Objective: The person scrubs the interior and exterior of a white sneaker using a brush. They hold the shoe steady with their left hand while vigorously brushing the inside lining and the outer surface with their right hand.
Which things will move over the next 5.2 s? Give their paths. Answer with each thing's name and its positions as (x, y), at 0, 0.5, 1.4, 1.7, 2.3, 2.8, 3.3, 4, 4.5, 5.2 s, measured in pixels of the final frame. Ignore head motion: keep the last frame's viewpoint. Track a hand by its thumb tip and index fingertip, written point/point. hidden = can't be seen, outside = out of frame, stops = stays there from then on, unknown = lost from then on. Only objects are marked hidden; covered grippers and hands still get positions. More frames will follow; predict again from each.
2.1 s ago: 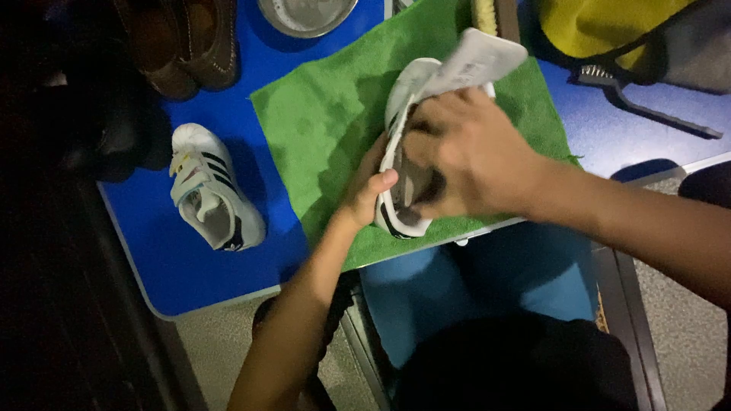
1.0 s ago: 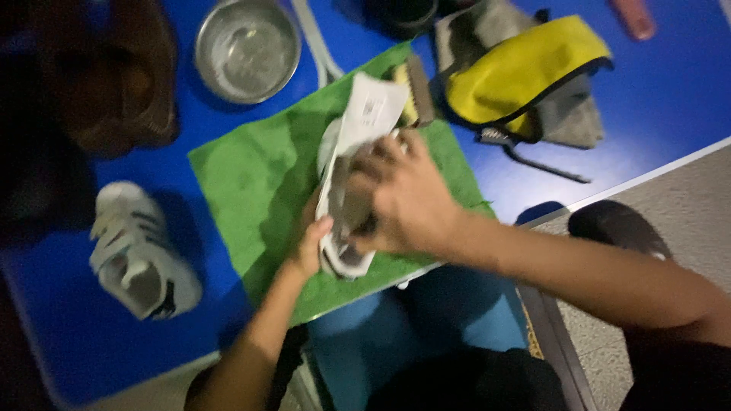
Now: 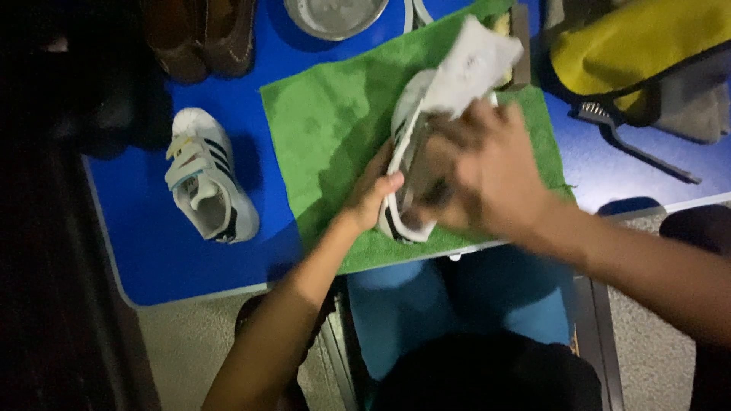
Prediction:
wooden brush with yellow bristles: (417, 166) (412, 167) (422, 163) (419, 160) (420, 198) (408, 172) (413, 171) (421, 172) (423, 186) (419, 181)
left hand: (400, 179)/(408, 136) (390, 173)/(404, 142) (401, 181)/(409, 141) (397, 177)/(409, 137) (406, 189)/(418, 139) (398, 165)/(413, 135) (398, 179)/(413, 134) (405, 178)/(415, 138) (411, 190)/(421, 141) (404, 185)/(407, 136)
right hand: (410, 207)/(428, 151) (417, 215)/(435, 161) (416, 208)/(442, 162) (415, 204)/(431, 168) (416, 228)/(427, 187) (411, 200)/(429, 172) (406, 207)/(415, 175) (419, 218)/(422, 154) (417, 219)/(434, 176) (408, 214)/(421, 184)

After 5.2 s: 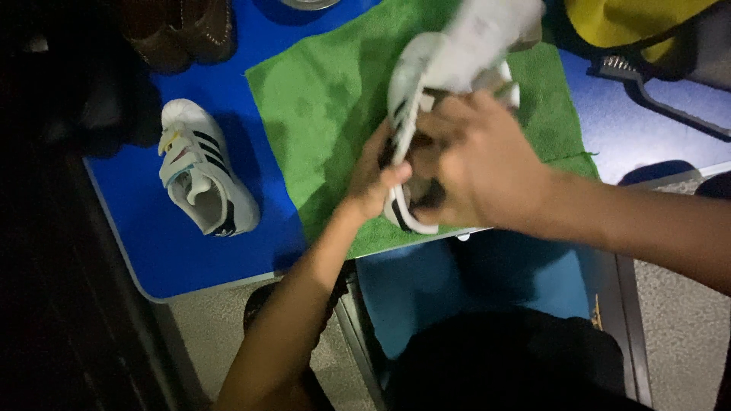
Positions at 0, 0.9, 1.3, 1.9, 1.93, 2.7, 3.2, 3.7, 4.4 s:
white sneaker with black stripes: (415, 131) (401, 125) (401, 133) (415, 130) (414, 129) (402, 131) (420, 132) (408, 135) (414, 131)
wooden brush with yellow bristles: (421, 166) (446, 87) (430, 119) (426, 150) (427, 146) (415, 139) (427, 142) (417, 153) (425, 137)
left hand: (407, 170)/(410, 115) (361, 155)/(391, 136) (362, 160)/(391, 140) (401, 178)/(412, 116) (398, 176)/(409, 117) (376, 166)/(384, 137) (406, 176)/(414, 114) (388, 175)/(401, 127) (396, 169)/(406, 125)
right hand: (412, 202)/(424, 169) (454, 168)/(470, 39) (444, 188)/(441, 77) (425, 205)/(434, 134) (427, 202)/(436, 129) (427, 194)/(426, 135) (436, 177)/(455, 139) (412, 206)/(436, 160) (422, 183)/(448, 110)

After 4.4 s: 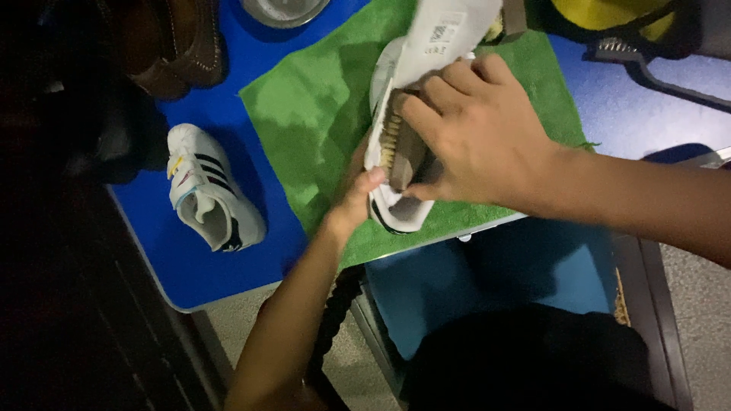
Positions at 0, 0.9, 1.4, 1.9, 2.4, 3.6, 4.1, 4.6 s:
wooden brush with yellow bristles: (401, 142) (399, 163) (387, 142) (381, 151) (377, 155) (379, 139) (380, 139) (378, 152)
left hand: (381, 173)/(390, 126) (386, 182)/(387, 121) (371, 165)/(394, 148) (369, 169)/(375, 174) (366, 162)/(397, 146) (355, 146)/(391, 138) (359, 141)/(398, 138) (361, 143)/(394, 140)
right hand: (404, 188)/(419, 112) (403, 206)/(404, 153) (402, 192)/(401, 136) (395, 198)/(392, 148) (394, 202)/(393, 157) (391, 185)/(398, 114) (395, 182)/(399, 115) (386, 186)/(376, 138)

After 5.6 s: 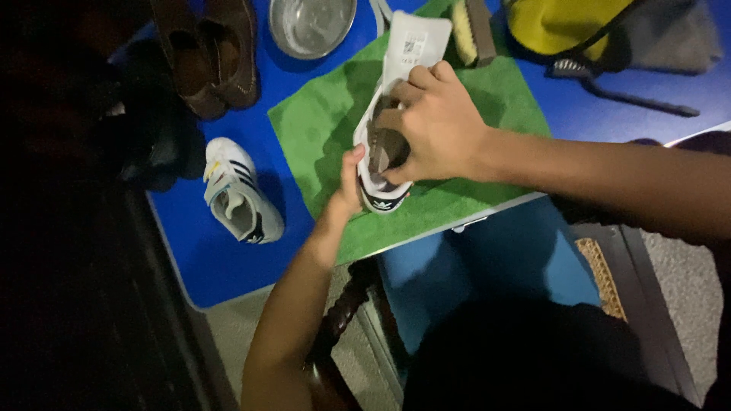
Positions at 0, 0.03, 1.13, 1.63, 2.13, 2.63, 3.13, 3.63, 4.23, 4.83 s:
wooden brush with yellow bristles: (384, 139) (382, 146) (374, 134) (372, 144) (373, 148) (379, 137) (395, 143) (378, 155) (382, 140) (380, 157)
left hand: (363, 148)/(397, 146) (363, 148)/(394, 143) (353, 156)/(383, 127) (360, 160)/(390, 153) (363, 158)/(391, 141) (364, 160)/(389, 140) (376, 172)/(402, 168) (367, 168)/(393, 168) (363, 153)/(397, 135) (368, 160)/(395, 147)
right hand: (389, 182)/(378, 129) (386, 184)/(375, 131) (378, 188)/(379, 130) (380, 185)/(379, 138) (378, 188)/(384, 143) (381, 174)/(387, 128) (399, 180)/(406, 131) (392, 193)/(399, 158) (397, 175)/(397, 142) (388, 191)/(391, 150)

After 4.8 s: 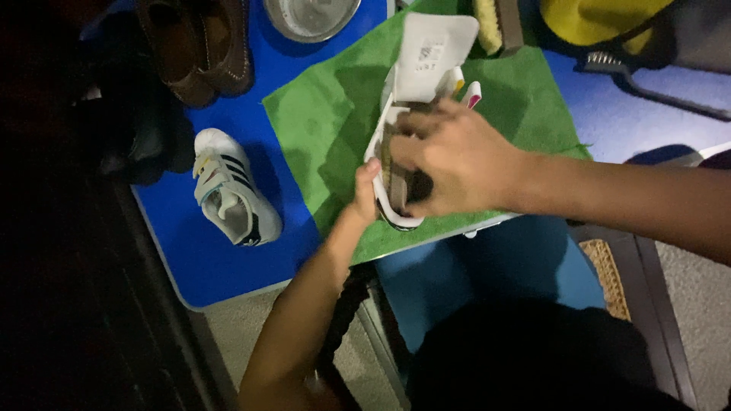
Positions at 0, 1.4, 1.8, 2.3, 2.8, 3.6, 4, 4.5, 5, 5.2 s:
white sneaker with black stripes: (400, 144) (414, 139) (406, 135) (413, 144) (414, 146) (413, 148) (412, 143) stops
wooden brush with yellow bristles: (395, 167) (398, 147) (397, 168) (404, 161) (408, 155) (407, 152) (408, 141) (416, 151) (406, 153) (408, 146)
left hand: (377, 162)/(406, 147) (400, 151)/(421, 149) (392, 139)/(421, 133) (390, 157)/(415, 149) (406, 172)/(419, 151) (399, 168)/(419, 154) (397, 166)/(409, 129) (397, 165)/(410, 125) (392, 164)/(419, 155) (396, 167)/(420, 162)
right hand: (404, 205)/(408, 159) (415, 189)/(409, 143) (410, 206)/(411, 159) (415, 199)/(420, 153) (416, 198)/(422, 151) (412, 190)/(391, 123) (416, 187)/(404, 120) (417, 201)/(405, 139) (412, 204)/(397, 142) (414, 190)/(407, 126)

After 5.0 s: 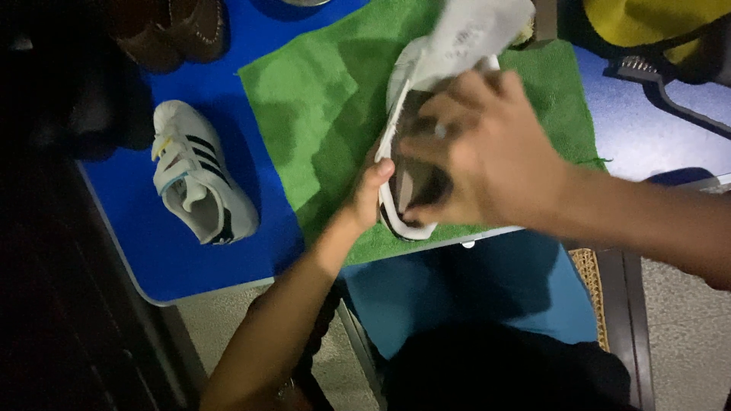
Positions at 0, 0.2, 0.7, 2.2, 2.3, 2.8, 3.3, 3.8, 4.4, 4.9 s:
wooden brush with yellow bristles: (412, 158) (415, 149) (407, 167) (408, 146) (412, 168) (418, 167) (420, 173) (422, 169) (423, 151) (424, 153)
left hand: (390, 163)/(420, 154) (393, 165)/(419, 159) (390, 173)/(396, 186) (378, 157)/(402, 182) (391, 170)/(406, 148) (399, 170)/(421, 137) (397, 183)/(402, 127) (401, 183)/(399, 127) (394, 173)/(405, 127) (400, 178)/(405, 125)
right hand: (414, 218)/(403, 144) (417, 201)/(416, 126) (408, 226)/(400, 160) (417, 208)/(423, 129) (417, 228)/(416, 162) (415, 225)/(420, 157) (423, 238)/(415, 157) (423, 230)/(422, 158) (432, 204)/(438, 122) (427, 206)/(444, 118)

